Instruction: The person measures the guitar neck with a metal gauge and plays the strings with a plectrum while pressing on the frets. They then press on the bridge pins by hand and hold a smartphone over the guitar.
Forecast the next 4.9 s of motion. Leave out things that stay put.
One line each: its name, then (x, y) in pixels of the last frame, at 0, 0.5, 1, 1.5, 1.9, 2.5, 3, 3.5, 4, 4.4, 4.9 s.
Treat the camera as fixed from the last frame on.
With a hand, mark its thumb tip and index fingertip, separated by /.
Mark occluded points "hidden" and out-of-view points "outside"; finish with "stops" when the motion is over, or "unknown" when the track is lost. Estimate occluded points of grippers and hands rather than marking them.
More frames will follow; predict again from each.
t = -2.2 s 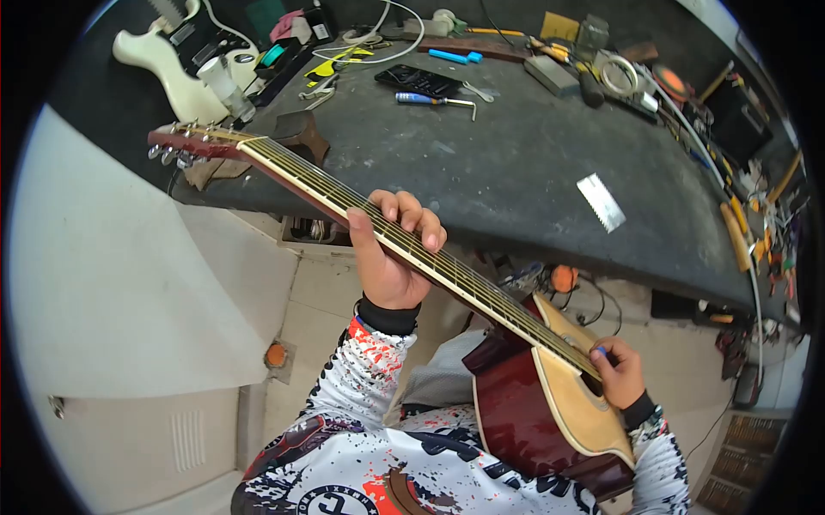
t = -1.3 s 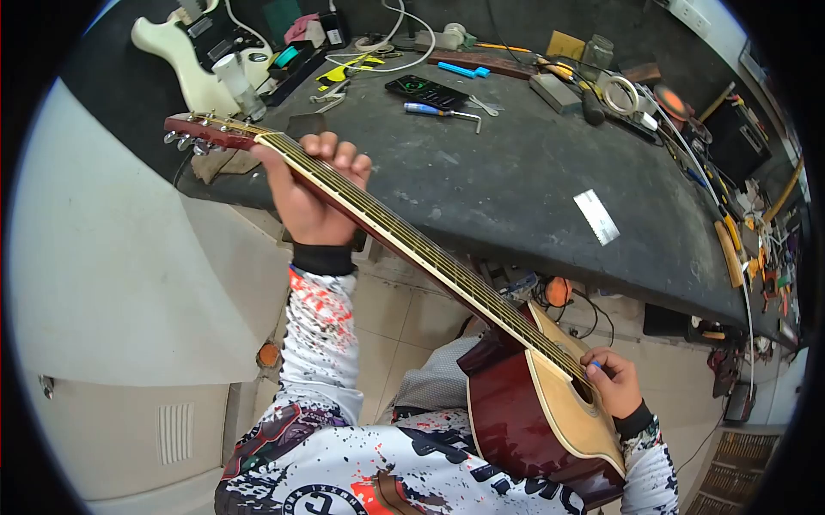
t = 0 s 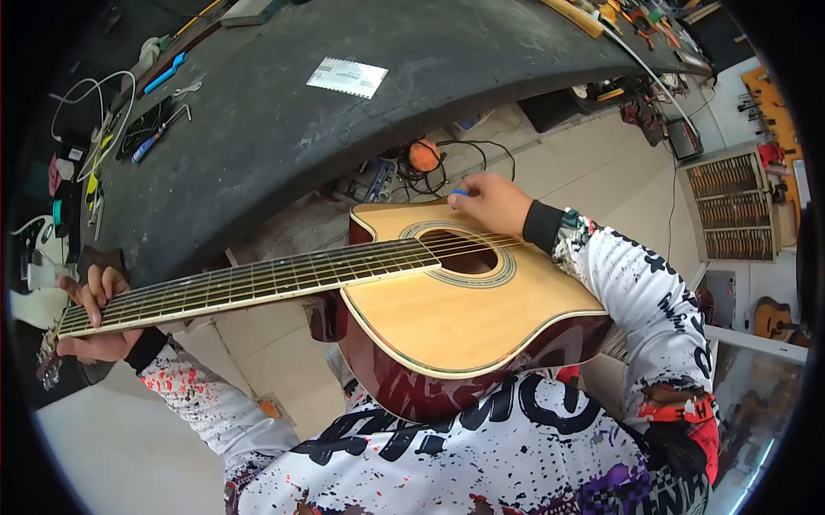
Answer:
acoustic guitar with dark red sides: (346, 282) (347, 282) (338, 278) (324, 299) (356, 374) (274, 325) (285, 362) (336, 354) (377, 358) (354, 341) (355, 332)
blue plectrum: (460, 193) (459, 228) (462, 196) (619, 230) (628, 240) (648, 264) (542, 214) (575, 185) (506, 224) (505, 220) (512, 237)
left hand: (65, 354)/(67, 266) (65, 358)/(67, 274) (66, 356)/(71, 256) (82, 366)/(81, 288) (73, 375)/(73, 313) (84, 398)/(77, 330) (111, 469)/(89, 411) unknown
right hand: (452, 204)/(460, 208) (456, 227)/(453, 224) (462, 200)/(470, 200) (626, 229)/(614, 231) (658, 268)/(650, 266) (659, 257)/(645, 260) (543, 206)/(536, 217) (571, 170)/(571, 178) (498, 231)/(501, 230) (502, 220)/(501, 226) (501, 235)/(499, 240)

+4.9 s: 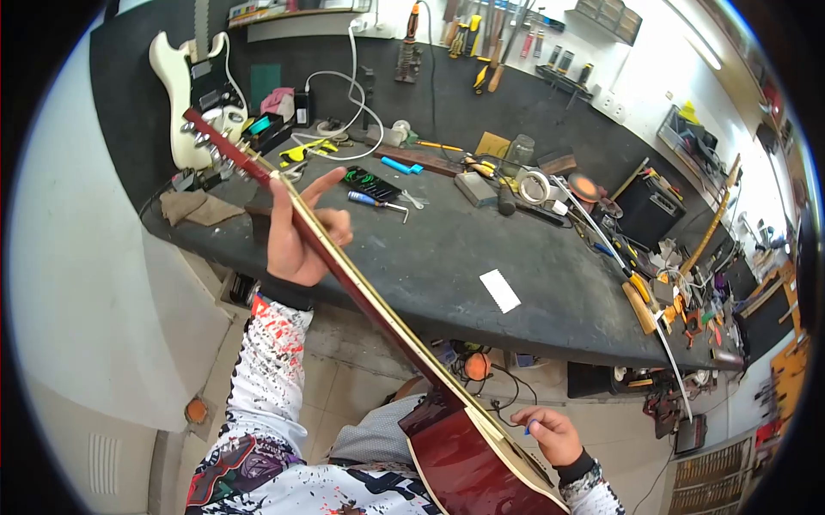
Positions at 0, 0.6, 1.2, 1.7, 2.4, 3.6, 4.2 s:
acoustic guitar with dark red sides: (462, 406) (465, 404) (457, 404) (451, 409) (463, 402) (462, 395) (450, 368)
blue plectrum: (527, 429) (516, 425) (506, 420) (506, 428) (512, 416) (515, 422) (507, 415)
left hand: (267, 178)/(343, 171) (257, 176)/(318, 196) (256, 174)/(300, 213) (257, 177)/(301, 216) (264, 181)/(333, 197) (269, 182)/(327, 205) (263, 185)/(316, 204)
right hand: (523, 423)/(518, 428) (516, 422)/(515, 424) (510, 414)/(503, 419) (513, 424)/(510, 423) (514, 414)/(511, 414) (514, 419)/(514, 424) (512, 410)/(509, 412)

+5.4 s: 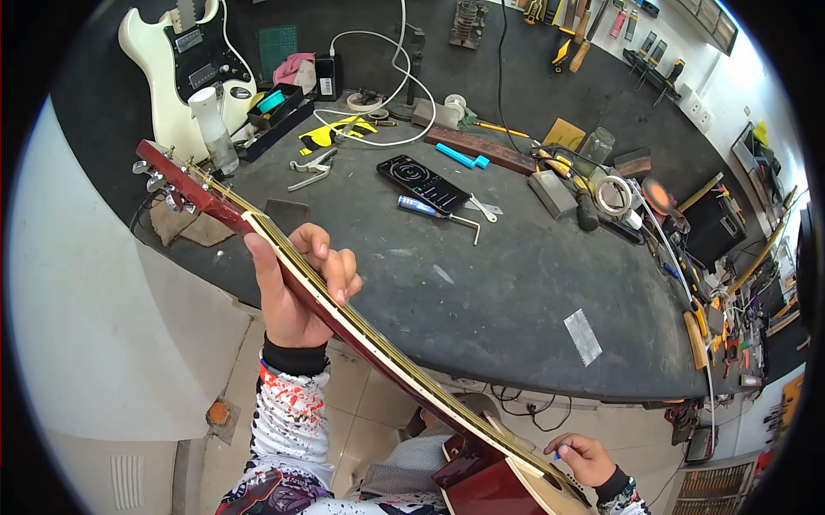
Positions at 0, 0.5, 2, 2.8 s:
acoustic guitar with dark red sides: (504, 454) (510, 468) (523, 486) (519, 450)
blue plectrum: (557, 454) (562, 461) (563, 455) (576, 448)
left hand: (239, 233)/(318, 251) (412, 414)/(471, 392) (338, 366)/(380, 331) (379, 174)/(373, 165)
right hand: (561, 446)/(551, 450) (556, 460)/(552, 463) (555, 453)/(551, 453) (584, 436)/(574, 434)

